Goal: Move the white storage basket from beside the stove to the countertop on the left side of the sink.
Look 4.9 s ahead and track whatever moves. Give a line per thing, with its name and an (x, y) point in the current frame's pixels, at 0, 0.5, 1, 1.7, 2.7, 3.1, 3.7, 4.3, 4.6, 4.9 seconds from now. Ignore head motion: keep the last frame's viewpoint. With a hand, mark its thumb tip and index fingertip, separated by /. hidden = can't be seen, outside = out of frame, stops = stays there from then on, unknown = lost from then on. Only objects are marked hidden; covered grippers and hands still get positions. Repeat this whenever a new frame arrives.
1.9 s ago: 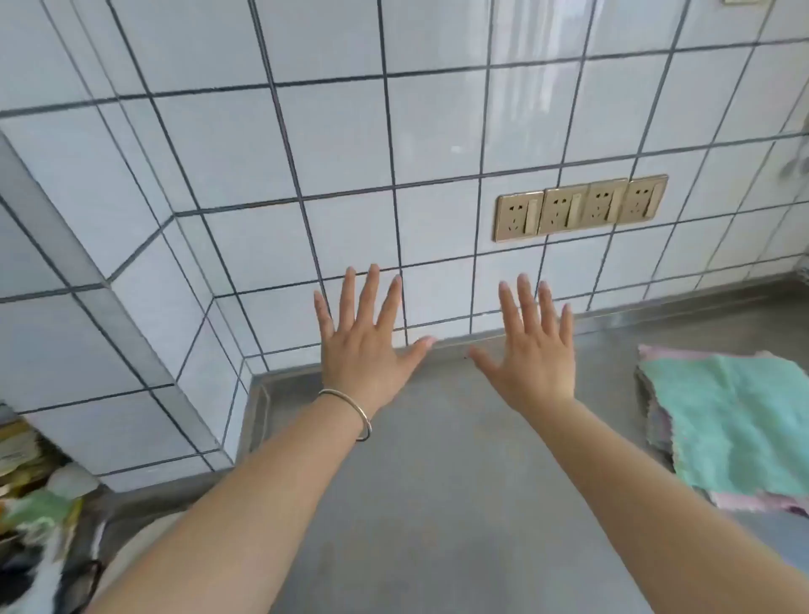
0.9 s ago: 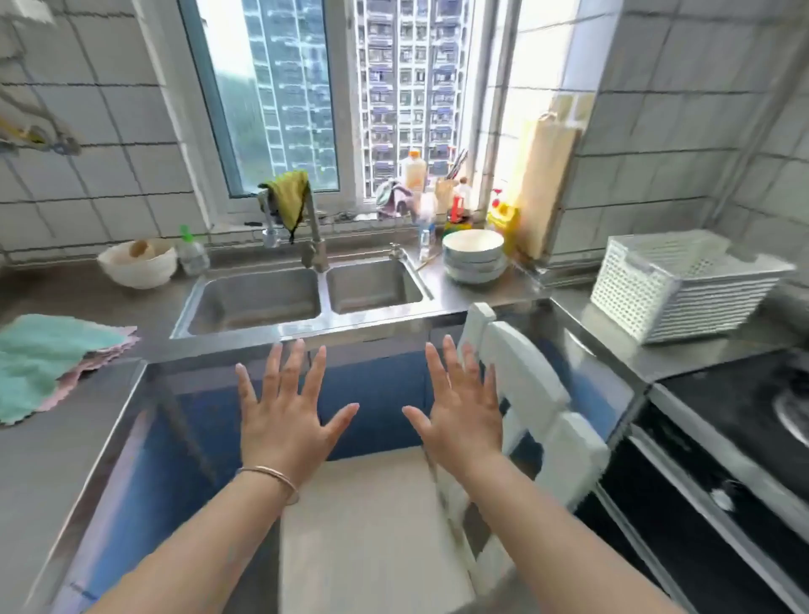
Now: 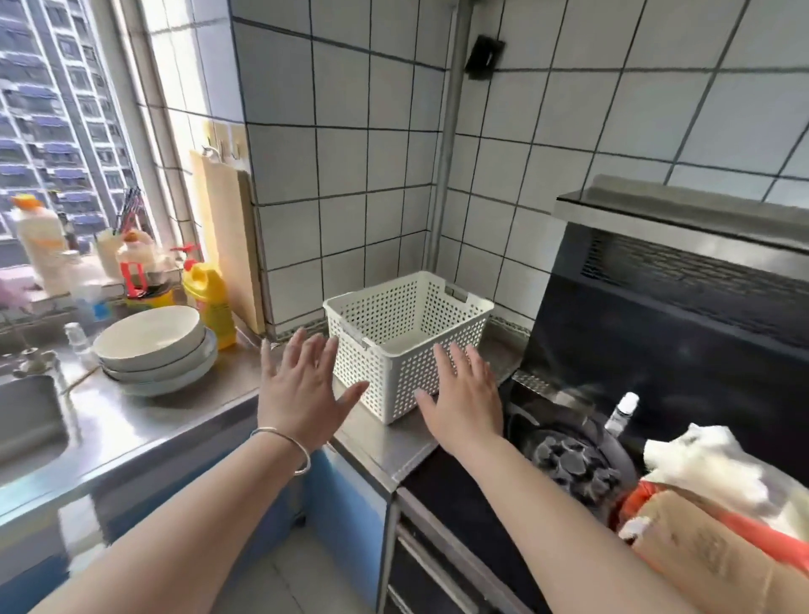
white perforated storage basket: (407, 339) (407, 339) (409, 338) (291, 296) hidden hidden hidden hidden hidden hidden
left hand: (368, 374)/(335, 323) (370, 307)/(341, 297) (344, 324)/(337, 333) (143, 292)/(153, 301) unknown
right hand: (418, 380)/(442, 331) (448, 297)/(451, 281) (454, 286)/(456, 285) (350, 231)/(358, 248) unknown

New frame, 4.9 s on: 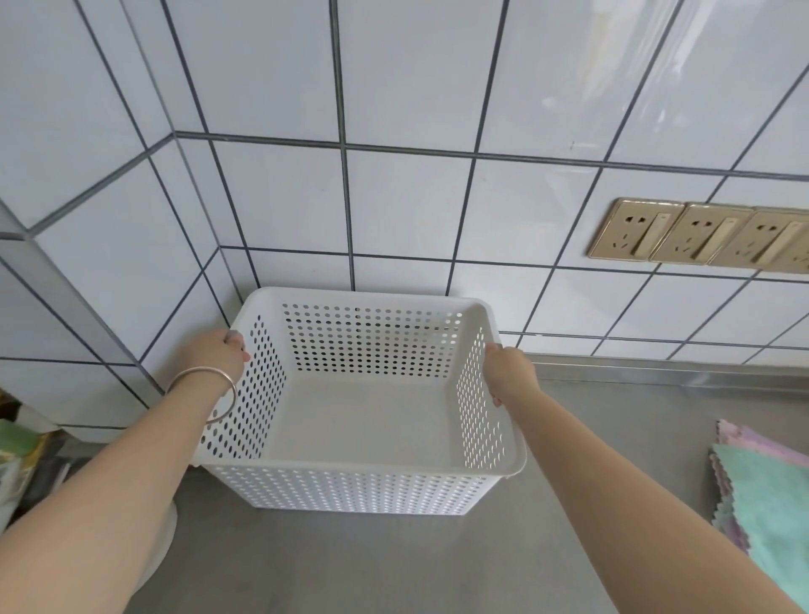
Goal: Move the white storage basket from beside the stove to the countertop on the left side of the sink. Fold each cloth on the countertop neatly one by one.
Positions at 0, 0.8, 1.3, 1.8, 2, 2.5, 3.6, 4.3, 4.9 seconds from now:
white perforated storage basket: (364, 405) (346, 393) stops
green and pink two-sided cloth: (771, 513) (771, 513) (771, 513) outside outside (671, 480) outside outside outside
left hand: (229, 336)/(242, 351) (612, 371)/(627, 323) outside outside/(798, 613) (792, 540)/(785, 529) (638, 381)/(678, 390) outside (481, 559)/(474, 580) (506, 610)/(472, 605)
right hand: (499, 352)/(488, 367) (675, 474)/(682, 442) outside outside outside outside outside (697, 600)/outside outside/(715, 610)

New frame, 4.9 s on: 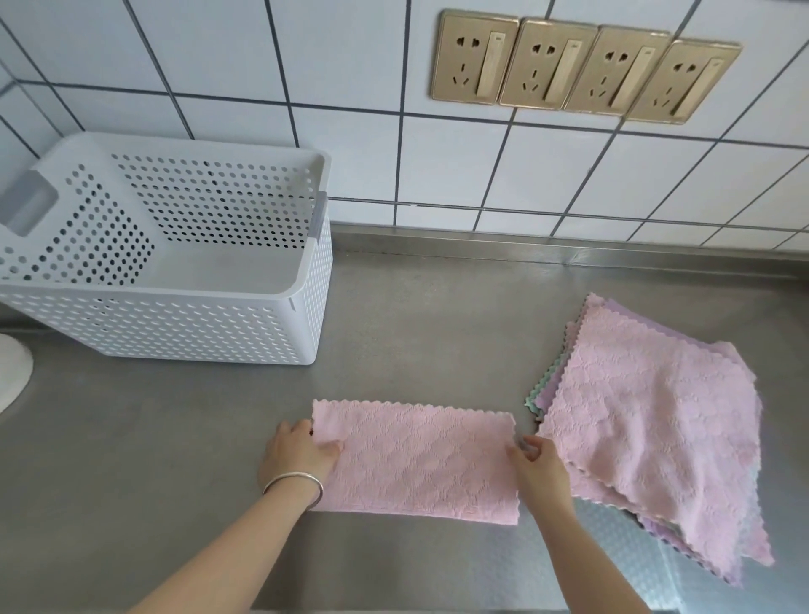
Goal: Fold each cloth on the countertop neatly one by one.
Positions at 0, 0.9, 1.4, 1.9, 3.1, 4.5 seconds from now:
green and pink two-sided cloth: (415, 461) (420, 459) (372, 437) (361, 452) (388, 308) (388, 308)
left hand: (336, 437)/(312, 435) (426, 477)/(428, 422) (352, 427)/(365, 437) (320, 438)/(316, 439) (374, 392)/(362, 370) (583, 455)/(583, 447)
right hand: (508, 444)/(522, 438) (492, 497)/(496, 497) (361, 515)/(359, 468) (372, 551)/(363, 472) (374, 416)/(386, 376) (601, 479)/(596, 457)

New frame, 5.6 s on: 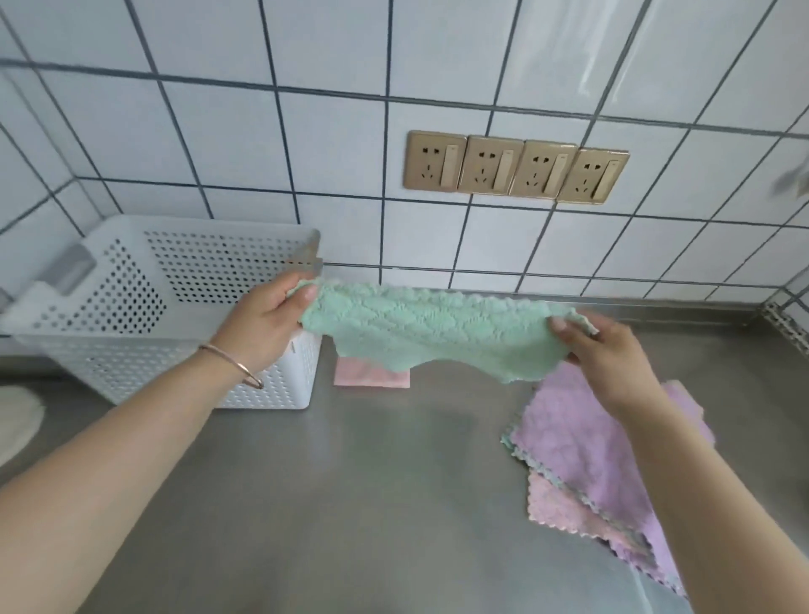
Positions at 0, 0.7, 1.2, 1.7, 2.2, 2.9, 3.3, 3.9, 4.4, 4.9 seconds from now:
pink and green two-sided cloth: (436, 329) (390, 551) (392, 531) (392, 530) (397, 525) (359, 494) (330, 523) (332, 527) (372, 483) (451, 349)
left hand: (322, 289)/(332, 288) (281, 560)/(269, 583) (302, 473)/(293, 471) (324, 490)/(305, 468) (406, 578)/(417, 504) (361, 483)/(348, 502) (292, 505)/(286, 520) (301, 502)/(280, 507) (348, 466)/(334, 473) (435, 347)/(418, 341)
right hand: (546, 320)/(542, 331) (487, 574)/(497, 595) (475, 490)/(474, 506) (490, 480)/(497, 493) (473, 560)/(485, 562) (339, 562)/(334, 541) (337, 556)/(349, 513) (346, 560)/(358, 514) (409, 480)/(404, 493) (482, 345)/(480, 351)

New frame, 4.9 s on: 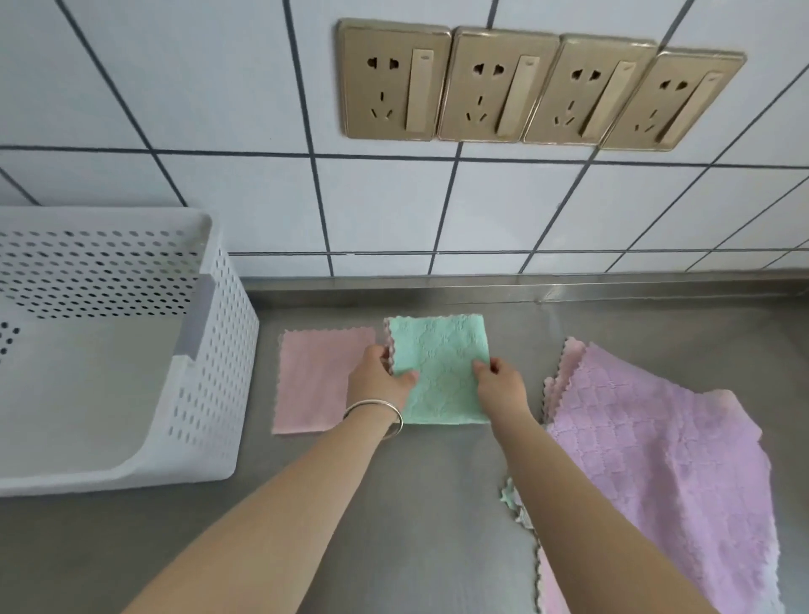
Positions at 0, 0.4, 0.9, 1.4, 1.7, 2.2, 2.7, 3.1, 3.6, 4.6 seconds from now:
purple and grey two-sided cloth: (664, 468) (664, 468) (664, 468) (639, 474) (645, 450) (553, 446) (412, 427) (377, 588) (387, 605) (390, 581)
left hand: (416, 369)/(394, 358) (415, 370)/(392, 351) (526, 537)/(542, 515) (563, 538)/(565, 530) (591, 468)/(585, 471) (488, 394)/(490, 419) (127, 517)/(156, 550) outside outside (270, 544)/(263, 523)
right hand: (481, 359)/(478, 362) (472, 360)/(480, 358) (601, 562)/(606, 535) (631, 559)/(621, 564) (716, 572)/(693, 548) outside (628, 530)/(610, 532) outside outside (506, 548)/(523, 552)

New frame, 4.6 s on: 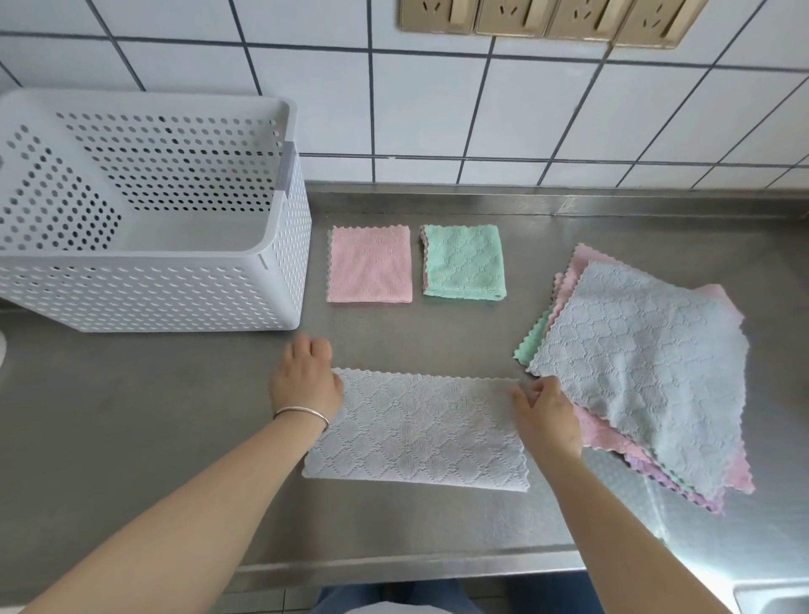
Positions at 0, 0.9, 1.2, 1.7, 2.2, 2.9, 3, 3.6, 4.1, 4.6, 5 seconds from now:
purple and grey two-sided cloth: (420, 429) (392, 431) (381, 401) (364, 422) (355, 421) (363, 420) (365, 397) (373, 257) stops
left hand: (329, 377)/(324, 360) (463, 388)/(455, 401) (372, 376)/(374, 392) (331, 401)/(323, 390) (315, 390)/(312, 393) (336, 404)/(315, 408) (337, 382)/(320, 387) (350, 257)/(337, 229) (370, 269)/(351, 230) (532, 396)/(558, 364) (550, 393)/(575, 383)
right hand: (518, 387)/(531, 394) (462, 454)/(457, 446) (361, 474)/(361, 432) (372, 509)/(374, 430) (351, 496)/(361, 439) (398, 420)/(405, 428) (405, 397)/(409, 406) (407, 254)/(411, 261) (415, 268)/(426, 252) (595, 415)/(601, 398) (611, 409)/(600, 394)

